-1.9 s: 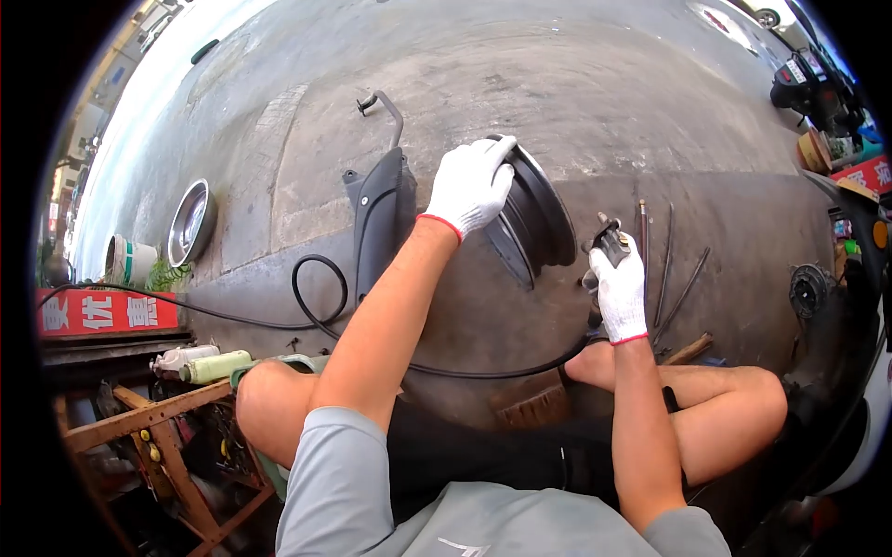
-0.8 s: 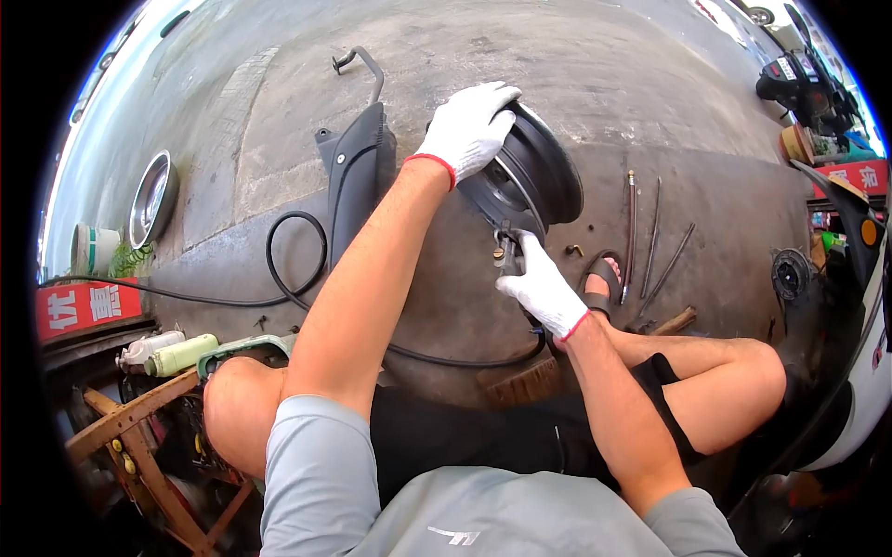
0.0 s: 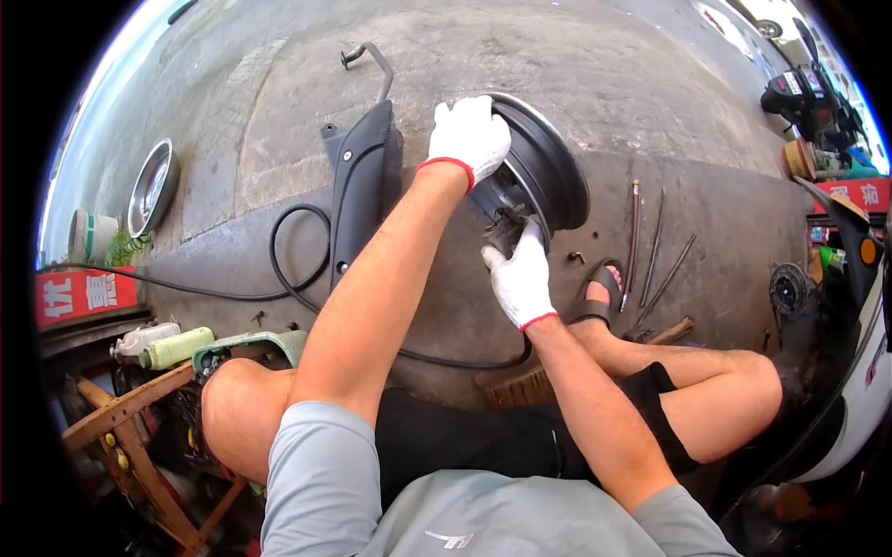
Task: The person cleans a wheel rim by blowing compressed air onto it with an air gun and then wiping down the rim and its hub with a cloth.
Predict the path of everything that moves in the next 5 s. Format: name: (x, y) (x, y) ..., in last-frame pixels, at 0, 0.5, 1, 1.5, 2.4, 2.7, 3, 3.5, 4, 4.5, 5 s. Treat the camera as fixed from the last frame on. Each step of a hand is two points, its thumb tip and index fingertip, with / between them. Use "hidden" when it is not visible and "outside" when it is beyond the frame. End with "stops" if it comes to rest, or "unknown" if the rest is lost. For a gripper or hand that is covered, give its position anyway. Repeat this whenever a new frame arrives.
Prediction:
metal air gun with black hose: (506, 233) (489, 227) (483, 199) (466, 213) (455, 221) (464, 218) (479, 234) (476, 218) (451, 226) (468, 205) (477, 234)
left hand: (495, 117)/(487, 108) (492, 108)/(503, 95) stops
right hand: (486, 249)/(517, 219) (470, 238)/(500, 215) (467, 209)/(498, 189) (459, 225)/(480, 205) (441, 227)/(455, 212) (455, 227)/(472, 211) (465, 240)/(482, 233) (467, 232)/(498, 203) (427, 235)/(452, 196) (449, 217)/(475, 190) (461, 252)/(482, 233)

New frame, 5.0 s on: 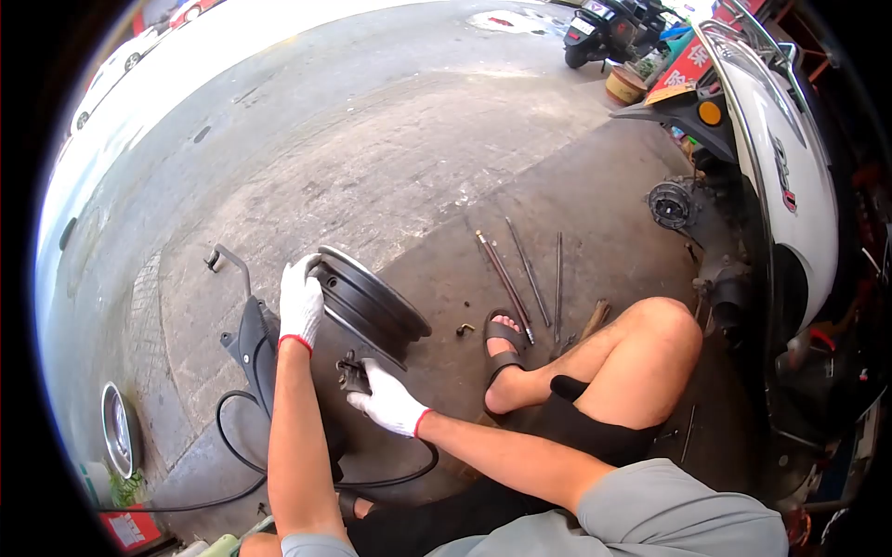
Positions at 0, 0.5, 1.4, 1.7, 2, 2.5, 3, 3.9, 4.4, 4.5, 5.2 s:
black metal wheel rim: (367, 306) (355, 313) (368, 323) (362, 323) (361, 323) (367, 323) (369, 321) (365, 326) (371, 350) (371, 350) (386, 298)
metal air gun with black hose: (353, 376) (388, 359) (462, 369) stops
dark wiping cloth: hidden hidden hidden (284, 538) (284, 538) (284, 538) (284, 538) (283, 543) (235, 308) (324, 272) (472, 165)
left hand: (309, 279)/(319, 258) (294, 276)/(282, 270) (147, 425)/(138, 406) outside outside outside outside outside (208, 347)/(206, 345) (303, 310)/(302, 269) (356, 310)/(326, 271)
right hand: (351, 394)/(360, 370) (390, 380)/(406, 328) (386, 287)/(388, 264) (365, 272)/(361, 256) (369, 270)/(365, 255) (375, 269)/(372, 256) (377, 267)/(376, 251) (374, 282)/(373, 270) (276, 324)/(250, 289) (343, 266)/(325, 247) (492, 145)/(483, 148)

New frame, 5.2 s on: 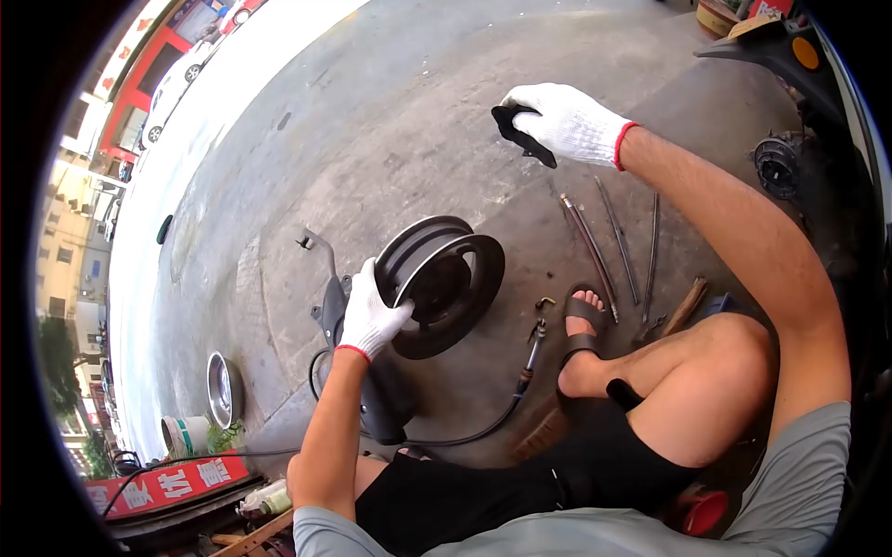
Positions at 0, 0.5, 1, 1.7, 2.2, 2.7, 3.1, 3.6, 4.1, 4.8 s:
black metal wheel rim: (439, 287) (415, 297) (411, 274) (411, 272) (418, 267) stops
dark wiping cloth: (521, 135) (492, 259) (432, 257) (447, 277) (459, 286) (439, 312) (456, 274) (456, 314) (471, 255) (451, 260)
left hand: (407, 301)/(378, 264) (380, 322)/(372, 317) (394, 289)/(347, 283) (395, 287)/(353, 277) (404, 285)/(356, 262) (403, 291)/(356, 264) (396, 294)/(352, 271) (407, 297)/(359, 265) (397, 289)/(352, 266) (403, 284)/(356, 262)
right hand: (517, 120)/(512, 123) (493, 243)/(485, 239) (436, 256)/(424, 253) (452, 274)/(437, 268) (457, 274)/(446, 267) (443, 306)/(431, 298) (459, 266)/(447, 258) (460, 304)/(453, 296) (466, 246)/(461, 232) (445, 257)/(454, 245)

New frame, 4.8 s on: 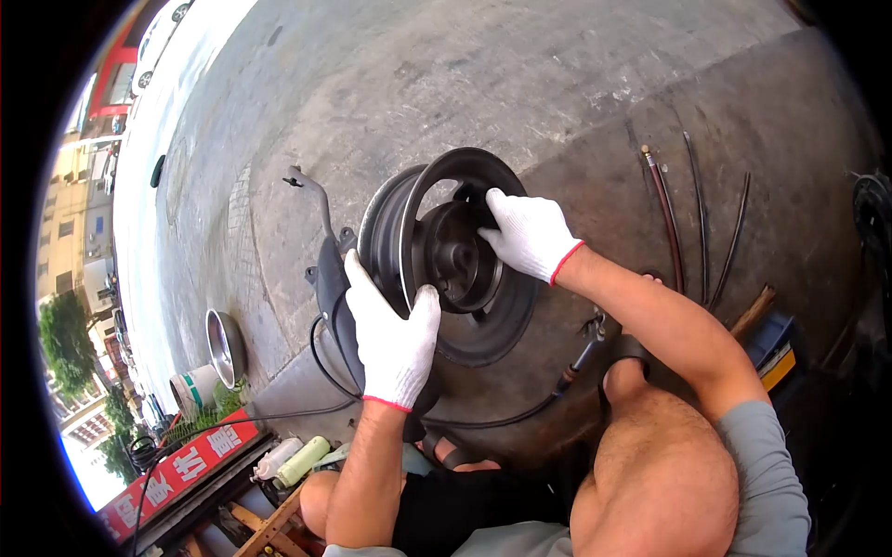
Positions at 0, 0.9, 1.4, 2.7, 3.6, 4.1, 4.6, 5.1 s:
dark wiping cloth: (486, 216) (500, 213) (490, 266) (451, 287) (515, 209) (483, 222) (476, 229) (441, 256)
left hand: (426, 292)/(350, 254) (419, 293)/(350, 252) (416, 293)/(352, 252) (422, 298)/(356, 259) (409, 288)/(355, 251) (415, 291)/(357, 251) (406, 295)/(355, 259) (407, 294)/(355, 257)
right hand: (486, 231)/(500, 212) (514, 240)/(500, 227) (503, 287)/(501, 283) (453, 304)/(452, 283) (512, 218)/(509, 200) (489, 246)/(483, 243) (476, 239)/(477, 236) (455, 296)/(450, 291)

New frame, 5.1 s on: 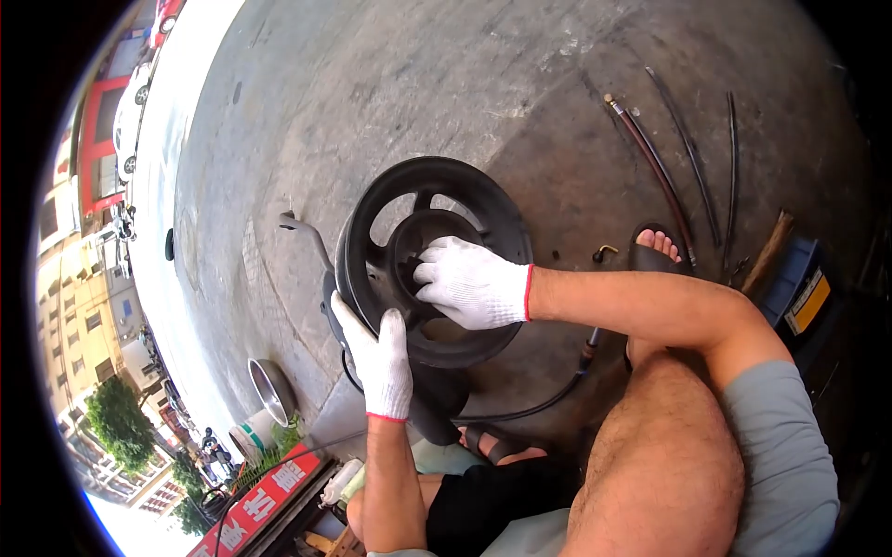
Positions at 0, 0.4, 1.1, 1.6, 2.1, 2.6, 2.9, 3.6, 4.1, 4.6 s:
black metal wheel rim: (433, 262) (435, 264) (435, 263) (441, 262) (443, 264) (453, 262) (450, 262) (443, 263) (433, 266) (429, 271)
dark wiping cloth: (415, 270) (413, 240) (420, 253) (419, 261) (433, 297) (449, 300) (471, 291) (435, 249) (445, 240) (463, 238)
left hand: (391, 314)/(340, 291) (386, 315)/(347, 287) (393, 320)/(342, 291) (407, 324)/(344, 288) (413, 328)/(346, 292) (422, 331)/(353, 281) (418, 325)/(347, 284) stops
right hand: (438, 305)/(433, 301) (428, 249)/(410, 242) (439, 260)/(419, 251) (438, 283)/(433, 280) (447, 300)/(428, 294) (471, 321)/(436, 299) (502, 317)/(470, 297) (458, 272)/(438, 259) (458, 253)/(443, 241) (462, 242)/(462, 237)

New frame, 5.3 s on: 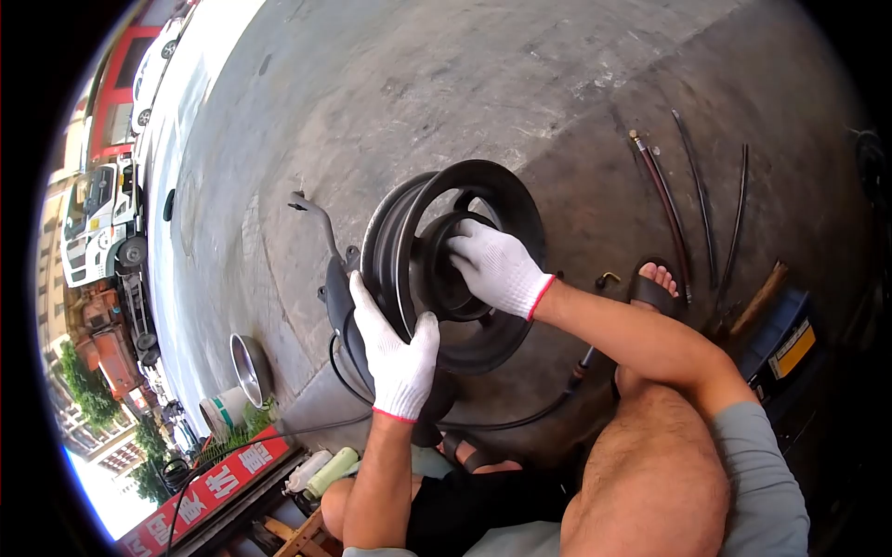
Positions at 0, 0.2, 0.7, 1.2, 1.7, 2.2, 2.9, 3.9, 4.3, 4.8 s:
dark wiping cloth: (454, 246) (443, 263) (460, 250) (440, 247) (473, 218) (498, 221) (468, 292) (475, 206) (582, 277) (608, 365)
left hand: (426, 318)/(355, 275) (421, 317)/(355, 275) (420, 315)/(354, 275) (418, 309)/(353, 274) (412, 309)/(350, 276) (428, 313)/(354, 270) (428, 318)/(354, 273) (428, 307)/(358, 265) (418, 287)/(348, 263) (395, 243)/(339, 256)
right hand: (459, 266)/(447, 257) (459, 289)/(450, 282) (466, 260)/(463, 252) (468, 265)/(437, 249) (493, 226)/(475, 217) (500, 236)/(493, 216) (469, 313)/(457, 292) (495, 229)/(473, 218) (585, 252)/(592, 251) (580, 350)/(594, 354)

